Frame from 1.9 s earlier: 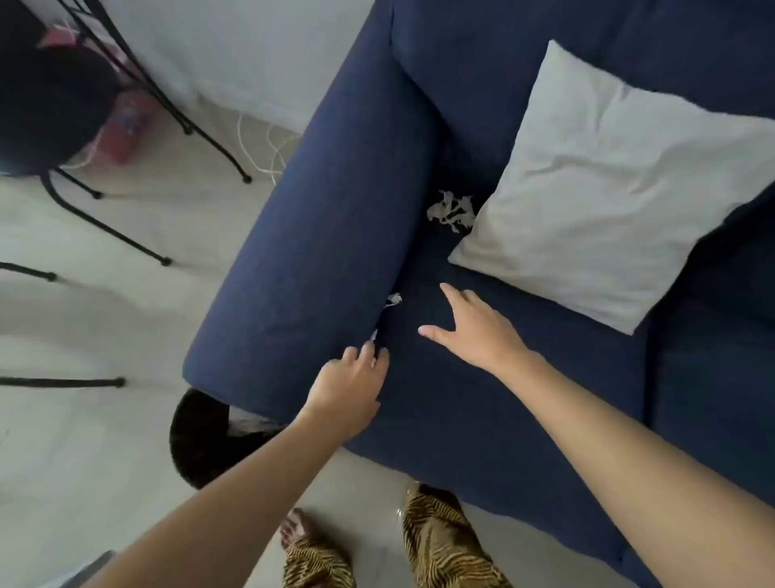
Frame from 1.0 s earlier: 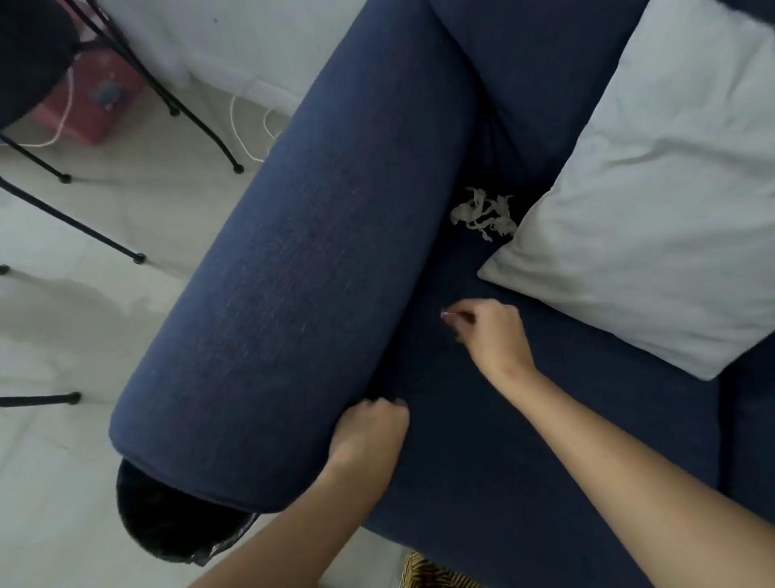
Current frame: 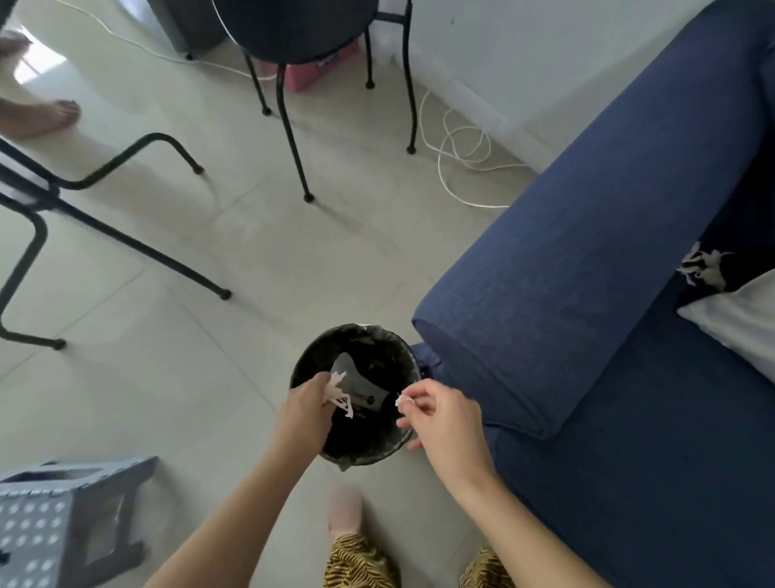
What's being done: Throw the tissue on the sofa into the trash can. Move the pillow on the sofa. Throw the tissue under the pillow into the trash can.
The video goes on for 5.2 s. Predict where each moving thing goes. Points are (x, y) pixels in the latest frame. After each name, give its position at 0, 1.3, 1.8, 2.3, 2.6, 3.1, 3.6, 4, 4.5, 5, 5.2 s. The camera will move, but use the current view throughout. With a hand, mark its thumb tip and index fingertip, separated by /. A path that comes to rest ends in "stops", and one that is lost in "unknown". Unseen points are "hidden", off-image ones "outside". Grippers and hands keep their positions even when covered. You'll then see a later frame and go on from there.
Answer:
white square pillow: (741, 318) (741, 318) (741, 318) outside outside (692, 471) (676, 488) (702, 466) stops
twisted white tissue piece: (338, 394) (517, 366) hidden hidden hidden hidden hidden hidden hidden hidden hidden
crumpled white tissue clump: (704, 267) (704, 267) (704, 267) (704, 267) (704, 267) (704, 267) (704, 267) (704, 267) (704, 267) (704, 281) (719, 290)
left hand: (324, 403)/(332, 380) (599, 301)/(543, 220) outside outside outside outside outside/(730, 395) outside/(709, 309) (754, 313)/(752, 256) (690, 291)/(697, 293) (705, 294)/(714, 299)
right hand: (403, 401)/(400, 402) (676, 381)/(709, 270) outside outside outside outside outside outside outside outside outside

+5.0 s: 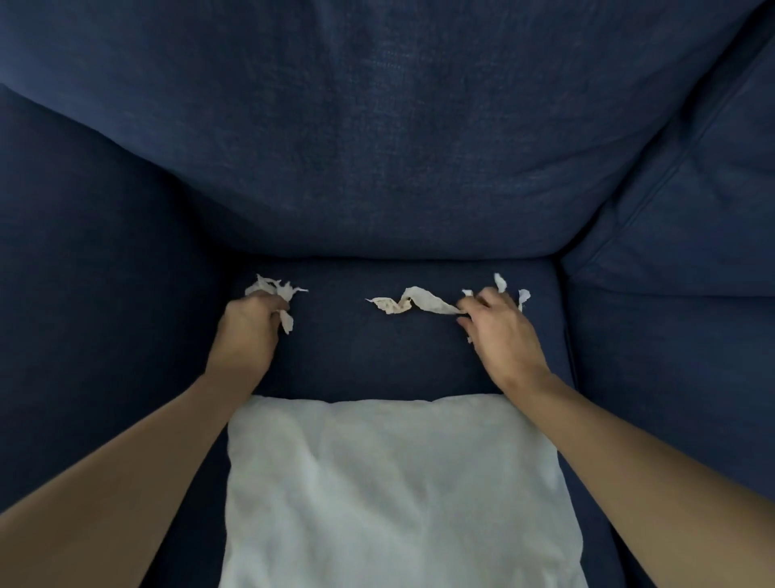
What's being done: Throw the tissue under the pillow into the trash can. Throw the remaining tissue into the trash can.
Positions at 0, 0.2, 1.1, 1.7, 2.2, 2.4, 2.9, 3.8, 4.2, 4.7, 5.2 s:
crumpled white tissue clump: (276, 295) (280, 303) outside outside outside outside outside hidden hidden hidden hidden
long white tissue strip: (466, 303) (463, 311) outside outside outside outside outside outside outside hidden hidden
left hand: (267, 317)/(283, 309) (265, 321)/(284, 315) outside outside outside outside outside outside unknown
right hand: (465, 319)/(465, 312) (469, 317)/(467, 320) outside outside outside outside outside outside unknown

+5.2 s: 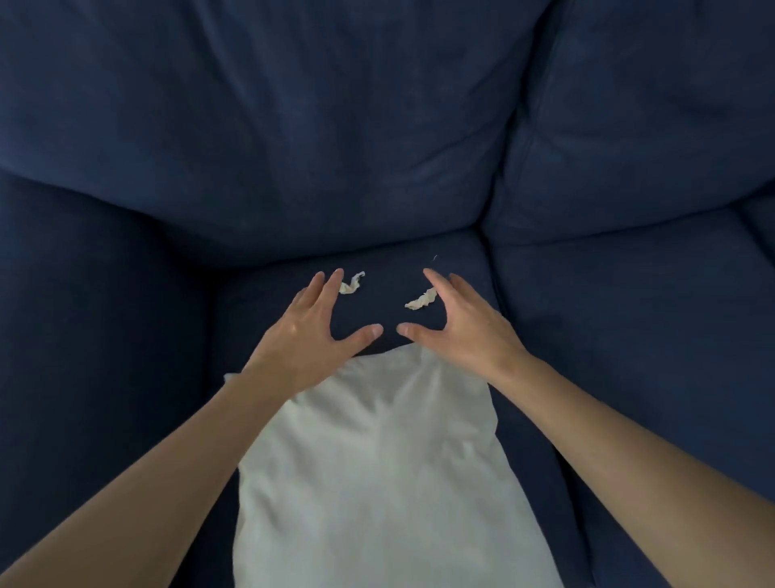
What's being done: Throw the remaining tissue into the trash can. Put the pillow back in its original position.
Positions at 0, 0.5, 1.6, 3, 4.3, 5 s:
white square pillow: (381, 479) (381, 479) (381, 479) (381, 479) (386, 490) (323, 163)
small curled tissue scrap: (352, 285) (361, 276) outside hidden hidden hidden
small white tissue scrap: (421, 299) (412, 307) outside hidden hidden hidden
left hand: (381, 325)/(340, 267) (343, 309)/(368, 278) outside outside (314, 463)/(242, 418) (268, 205)/(131, 116)
right hand: (399, 323)/(427, 265) (421, 315)/(417, 307) outside outside (428, 410)/(475, 378) (396, 161)/(461, 93)

